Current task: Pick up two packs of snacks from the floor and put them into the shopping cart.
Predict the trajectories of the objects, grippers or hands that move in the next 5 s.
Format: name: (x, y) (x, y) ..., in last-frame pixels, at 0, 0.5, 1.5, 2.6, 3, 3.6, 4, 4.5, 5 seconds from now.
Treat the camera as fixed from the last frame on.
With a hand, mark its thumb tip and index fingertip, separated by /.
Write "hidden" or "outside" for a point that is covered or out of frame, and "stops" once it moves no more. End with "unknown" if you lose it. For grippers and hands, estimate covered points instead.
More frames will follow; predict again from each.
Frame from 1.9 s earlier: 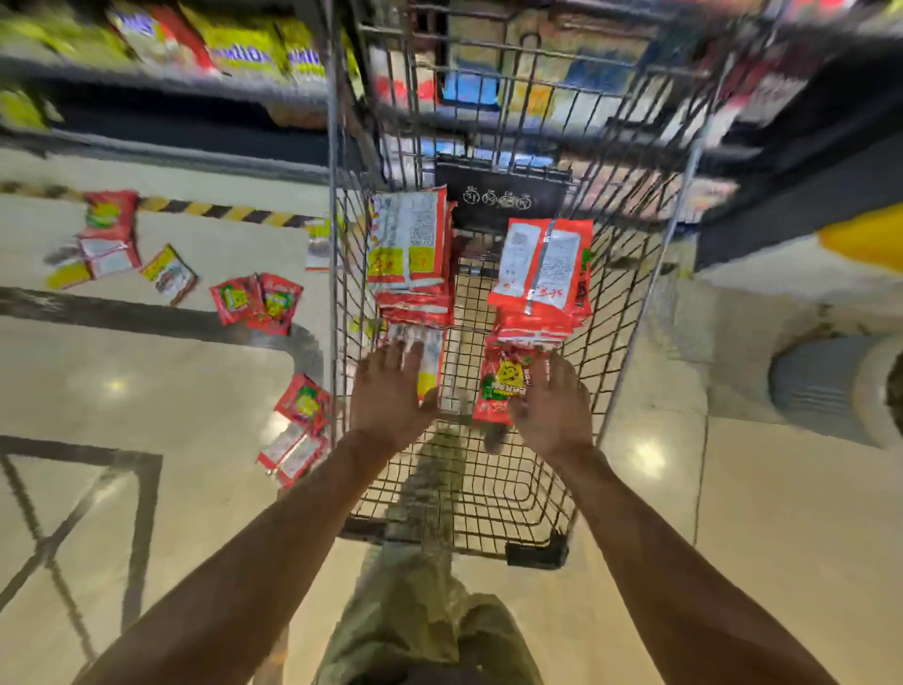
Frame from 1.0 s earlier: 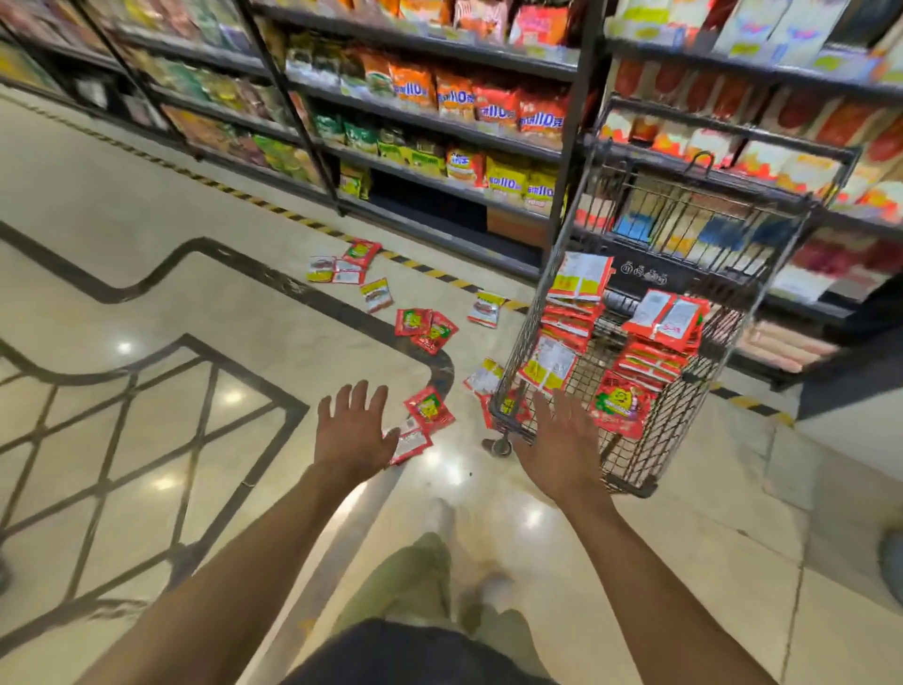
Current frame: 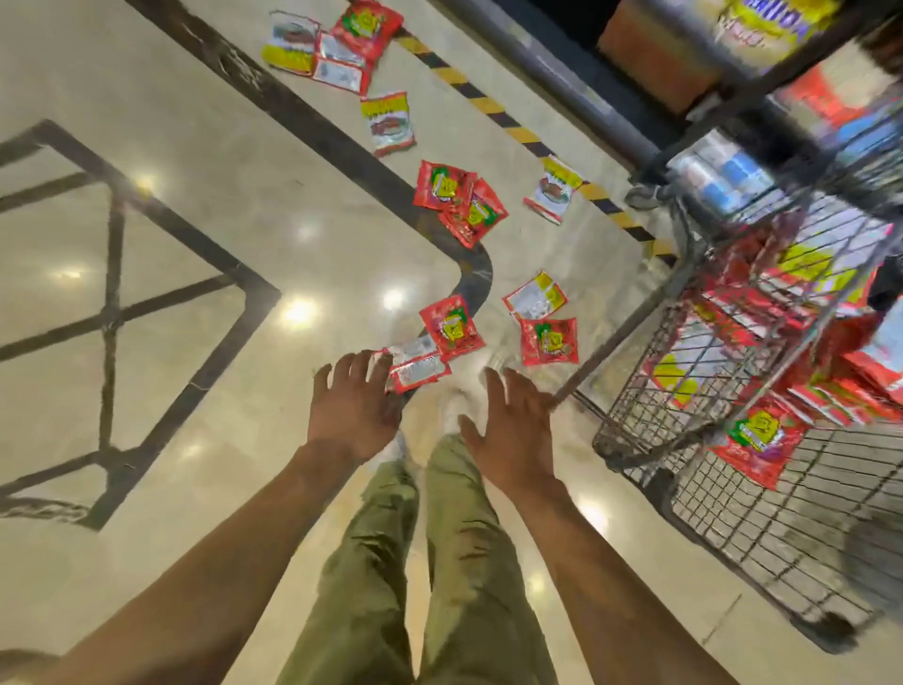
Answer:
red and white snack pack: hidden hidden (364, 369) (471, 537) outside outside outside (885, 397) (732, 369)
red and white snack pack: (415, 363) (415, 363) (408, 354) outside outside outside outside outside (793, 436)
left hand: (400, 394)/(382, 362) (381, 370)/(373, 351) (355, 375)/(354, 371) (439, 571)/(450, 497) outside outside outside (887, 415)/(865, 396) (708, 372)/(729, 368)
right hand: (461, 414)/(490, 372) (416, 365)/(415, 336) (414, 355)/(412, 341) outside outside outside outside outside (818, 433)/(808, 438)

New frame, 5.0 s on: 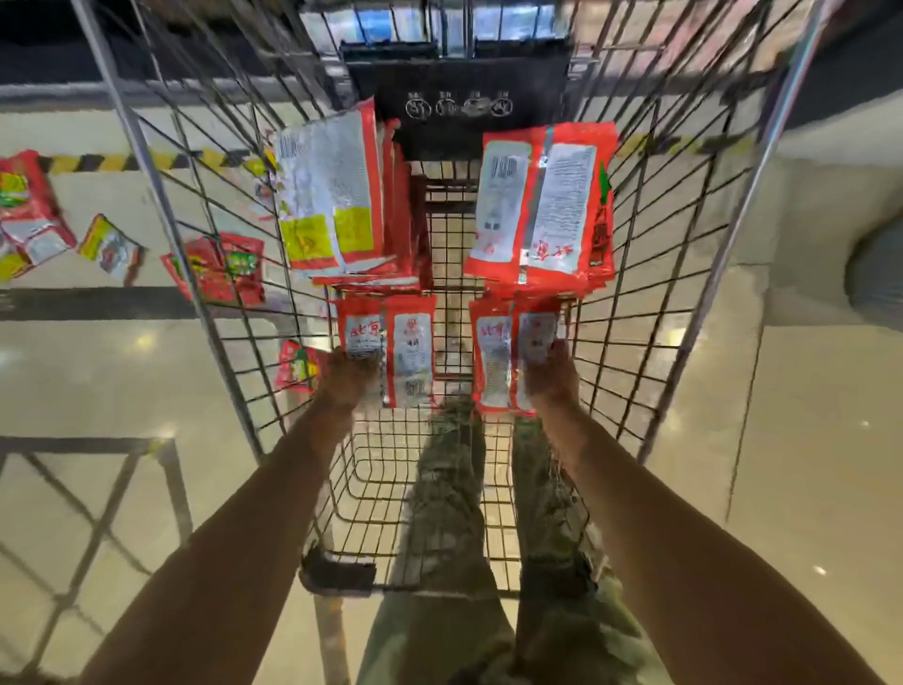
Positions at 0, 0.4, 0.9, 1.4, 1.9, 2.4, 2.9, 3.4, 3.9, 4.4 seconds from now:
left hand: (370, 368)/(367, 364) (371, 331)/(358, 337) (381, 375)/(347, 321) (323, 592)/(276, 471) outside outside outside outside outside (82, 493)/(93, 433)
right hand: (528, 342)/(526, 350) (530, 359)/(546, 350) (505, 393)/(535, 345) (490, 660)/(558, 542) outside outside outside outside outside (162, 487)/(221, 443)

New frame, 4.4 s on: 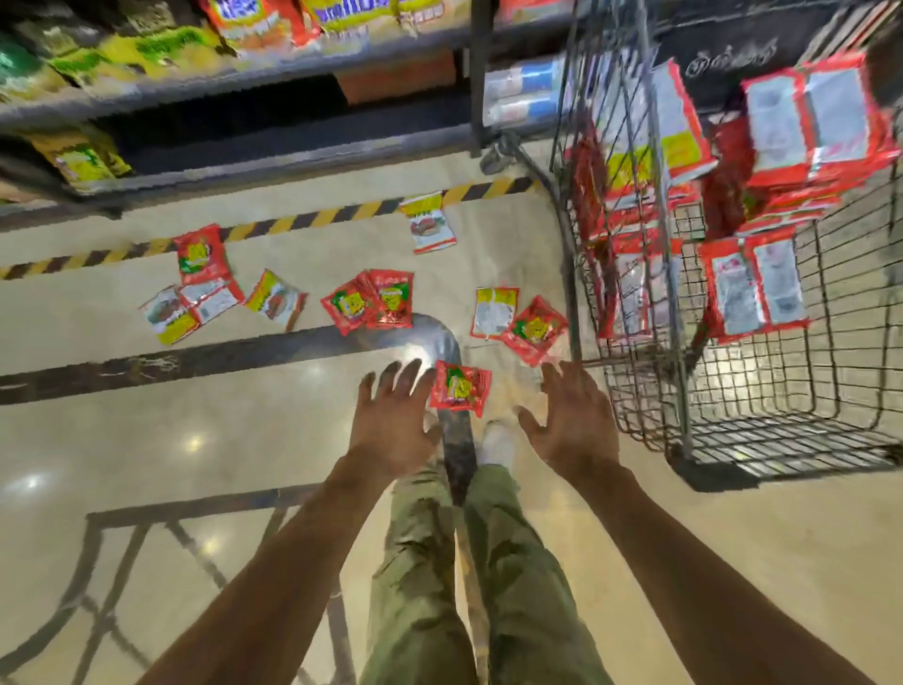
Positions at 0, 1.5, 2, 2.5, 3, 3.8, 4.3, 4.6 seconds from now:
red snack pack with yellow cartoon: (460, 387) (446, 383) (350, 420) (376, 501) outside outside (857, 401) (796, 311)
red snack pack with yellow cartoon: (535, 329) (512, 359) (501, 448) outside outside outside outside outside
left hand: (443, 423)/(430, 376) (448, 387)/(444, 368) (350, 440)/(354, 419) (375, 533)/(390, 473) outside outside (881, 421)/(844, 370) (822, 317)/(787, 284)
right hand: (519, 407)/(549, 370) (515, 349)/(530, 348) (502, 439)/(518, 434) outside outside outside outside outside

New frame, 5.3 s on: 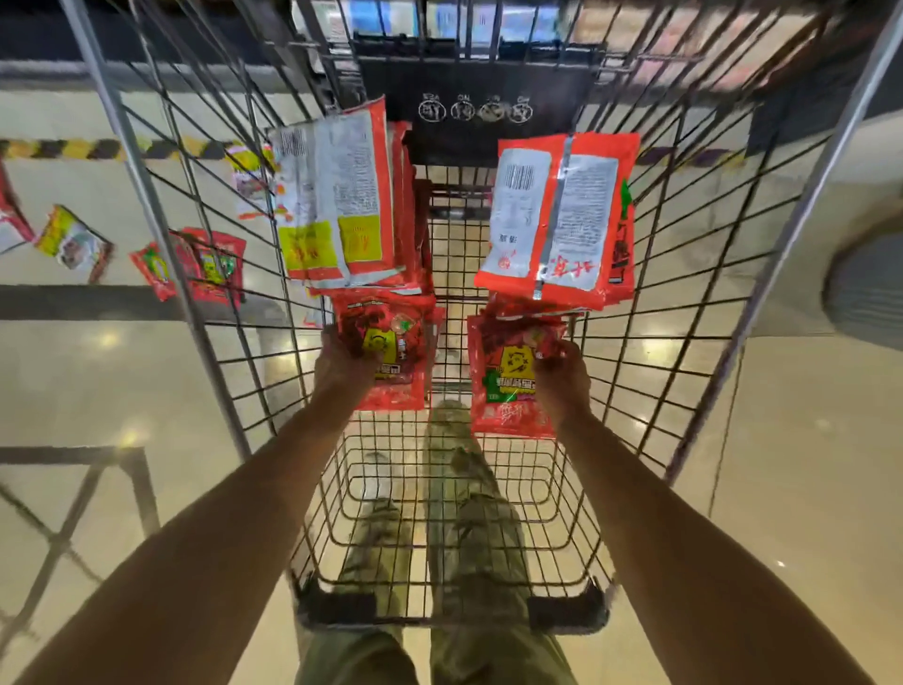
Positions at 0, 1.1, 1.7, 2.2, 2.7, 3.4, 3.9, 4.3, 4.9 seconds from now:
red snack pack with yellow cartoon: (384, 350) (401, 335) stops
white and yellow snack pack: (251, 172) (251, 172) (251, 172) (251, 172) (251, 172) (251, 172) (256, 186) (144, 226) outside
white and yellow snack pack: (335, 301) (335, 301) (335, 301) (335, 301) (335, 301) (335, 301) (317, 301) (231, 325) outside
left hand: (385, 352)/(354, 332) outside outside outside outside (215, 222)/(211, 197) (252, 192)/(241, 191) (147, 227)/(137, 214) outside
right hand: (540, 360)/(546, 351) outside outside outside outside/(46, 375) (295, 286)/(322, 271) (308, 292)/(324, 297) (230, 318)/(242, 316) outside

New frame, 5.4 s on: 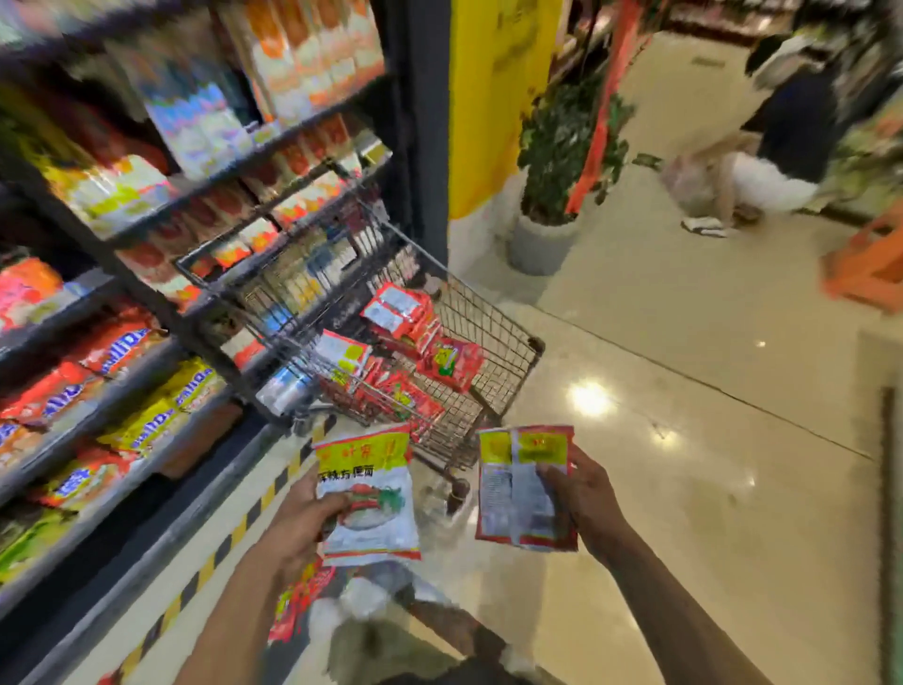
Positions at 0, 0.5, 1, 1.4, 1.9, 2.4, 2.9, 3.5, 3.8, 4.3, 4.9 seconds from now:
white and yellow snack pack: (367, 494) (484, 429) (468, 388) (441, 372) (414, 364) (392, 387) (396, 394) stops
white and yellow snack pack: (526, 487) (645, 440) (577, 361) (515, 331) (462, 339) (445, 356) stops
left hand: (359, 500)/(361, 465) (472, 433)/(472, 410) (461, 376)/(426, 372) (435, 365)/(417, 369) (414, 371)/(409, 359) (372, 379)/(385, 381) (390, 371)/(374, 377) (377, 440)/(334, 441) (359, 589)/(299, 600) outside outside
right hand: (540, 468)/(535, 455) (666, 422)/(663, 411) (586, 340)/(582, 335) (520, 314)/(512, 309) (465, 323)/(452, 322) (439, 340)/(434, 341) (427, 318)/(434, 324) (396, 380)/(372, 361) (380, 476)/(357, 448) (356, 573)/(316, 535) (265, 558)/(250, 520)

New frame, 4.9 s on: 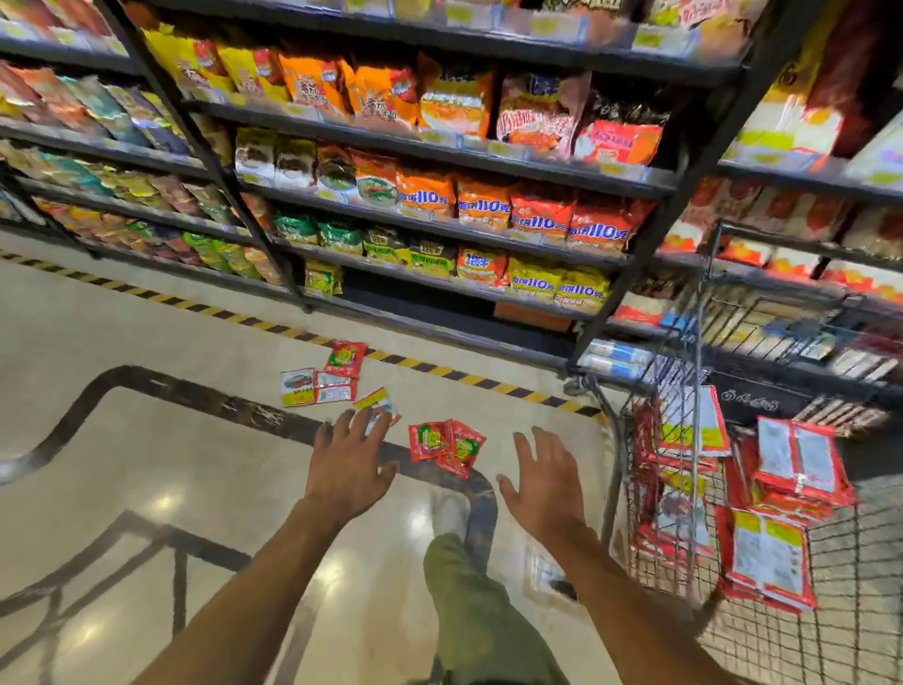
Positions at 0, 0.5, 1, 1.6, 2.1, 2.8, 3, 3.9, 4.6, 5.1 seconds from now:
red snack pack with yellow cartoon: (429, 441) (429, 441) (429, 441) (415, 434) (377, 365) (345, 395) (380, 421) outside (774, 628) (771, 571)
red snack pack with yellow cartoon: (460, 448) (460, 448) (460, 448) (458, 444) (459, 407) (466, 546) (531, 639) outside outside outside
left hand: (398, 461)/(385, 414) (421, 389)/(418, 368) (434, 438)/(434, 418) (411, 437)/(409, 433) (381, 376)/(373, 377) (338, 415)/(346, 396) (370, 443)/(378, 424) outside (763, 647)/(768, 628) (766, 588)/(767, 566)
right hand: (500, 487)/(522, 450) (489, 408)/(506, 392) (466, 441)/(481, 445) (454, 441)/(462, 443) (456, 413)/(463, 404) (457, 554)/(490, 538) (520, 649)/(563, 636) outside outside outside

